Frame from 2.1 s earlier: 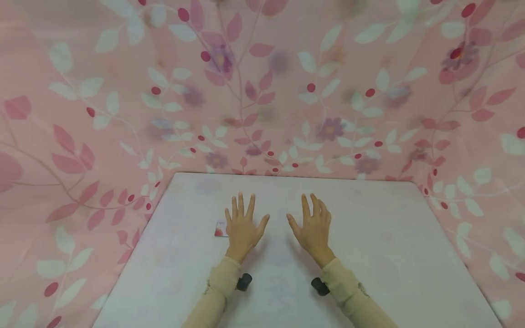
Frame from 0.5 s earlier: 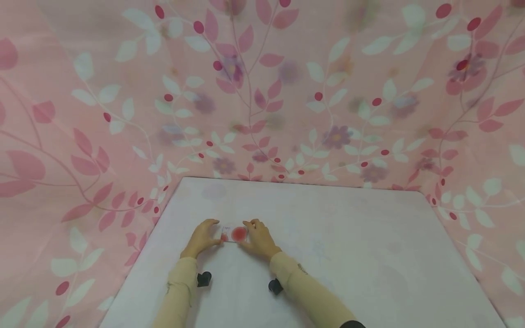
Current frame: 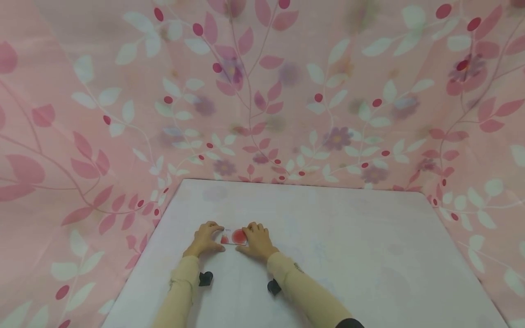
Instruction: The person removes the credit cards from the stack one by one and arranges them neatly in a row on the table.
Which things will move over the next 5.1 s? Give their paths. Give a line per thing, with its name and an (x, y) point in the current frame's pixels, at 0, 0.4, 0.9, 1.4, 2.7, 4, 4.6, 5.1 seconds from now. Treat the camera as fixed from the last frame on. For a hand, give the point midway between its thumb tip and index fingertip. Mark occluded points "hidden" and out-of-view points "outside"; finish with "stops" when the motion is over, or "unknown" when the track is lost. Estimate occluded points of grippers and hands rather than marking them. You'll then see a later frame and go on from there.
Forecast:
white card with red circle: (235, 236) (235, 236) (235, 236) (234, 236) (241, 233) (274, 238) (287, 240) (293, 242)
left hand: (221, 240) (223, 238) (225, 237) (225, 237) (230, 236) (263, 239) (275, 241) (280, 242)
right hand: (237, 240) (238, 239) (239, 240) (239, 238) (244, 235) (278, 240) (290, 242) (295, 245)

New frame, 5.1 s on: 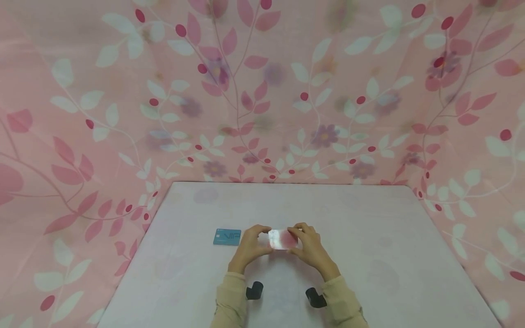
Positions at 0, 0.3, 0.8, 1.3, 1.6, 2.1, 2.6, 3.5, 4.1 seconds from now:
white card with red circle: (283, 240) (286, 240) (293, 241) (302, 241) (307, 241) (316, 242) (324, 243) (342, 246) (356, 249)
left hand: (271, 241) (275, 242) (281, 243) (290, 242) (295, 242) (304, 244) (313, 245) (331, 248) (346, 249)
right hand: (286, 242) (290, 243) (297, 243) (306, 243) (311, 243) (320, 244) (332, 245) (350, 249) (365, 251)

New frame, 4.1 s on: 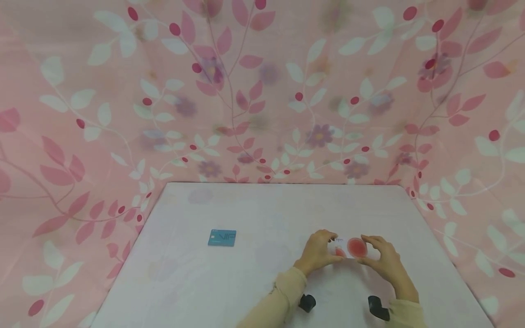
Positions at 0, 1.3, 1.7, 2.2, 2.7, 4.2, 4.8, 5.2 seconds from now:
white card with red circle: (350, 248) (367, 255) (368, 256) (365, 260) stops
left hand: (340, 249) (357, 256) (357, 257) (354, 262) stops
right hand: (359, 250) (376, 258) (377, 259) (374, 263) stops

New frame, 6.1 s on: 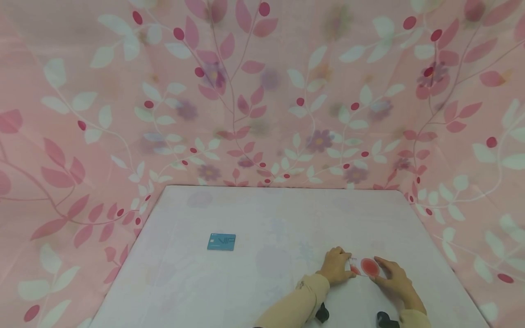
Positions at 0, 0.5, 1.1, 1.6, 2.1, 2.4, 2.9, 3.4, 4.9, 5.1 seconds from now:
left hand: (353, 266) (353, 266) (353, 265) (350, 264) (340, 262) (334, 259) (321, 257) (307, 250) (257, 247) (253, 246)
right hand: (373, 270) (373, 269) (374, 268) (378, 267) (376, 268) (370, 269) (360, 266) (344, 261) (306, 251) (299, 250)

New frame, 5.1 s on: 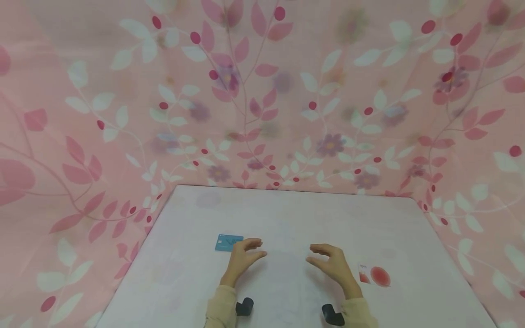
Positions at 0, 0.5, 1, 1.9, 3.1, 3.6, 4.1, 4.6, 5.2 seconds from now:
left hand: (261, 248) (250, 247) (242, 246) (228, 245) (217, 243) (218, 245) stops
right hand: (308, 254) (295, 254) (281, 252) (258, 250) (239, 240) (237, 243) (234, 248) stops

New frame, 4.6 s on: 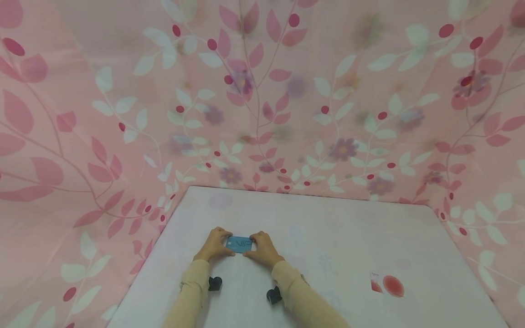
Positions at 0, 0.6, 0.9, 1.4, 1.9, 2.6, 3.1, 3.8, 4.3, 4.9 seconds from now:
blue VIP card: (239, 244) (239, 244) (239, 245) (239, 244) (239, 244) (239, 244) (238, 245) (241, 245) (246, 247) (254, 250)
left hand: (230, 246) (231, 246) (232, 247) (233, 247) (232, 246) (231, 247) (229, 248) (231, 246) (236, 249) (244, 252)
right hand: (244, 248) (245, 248) (245, 249) (244, 248) (244, 247) (243, 247) (242, 249) (247, 248) (253, 250) (262, 253)

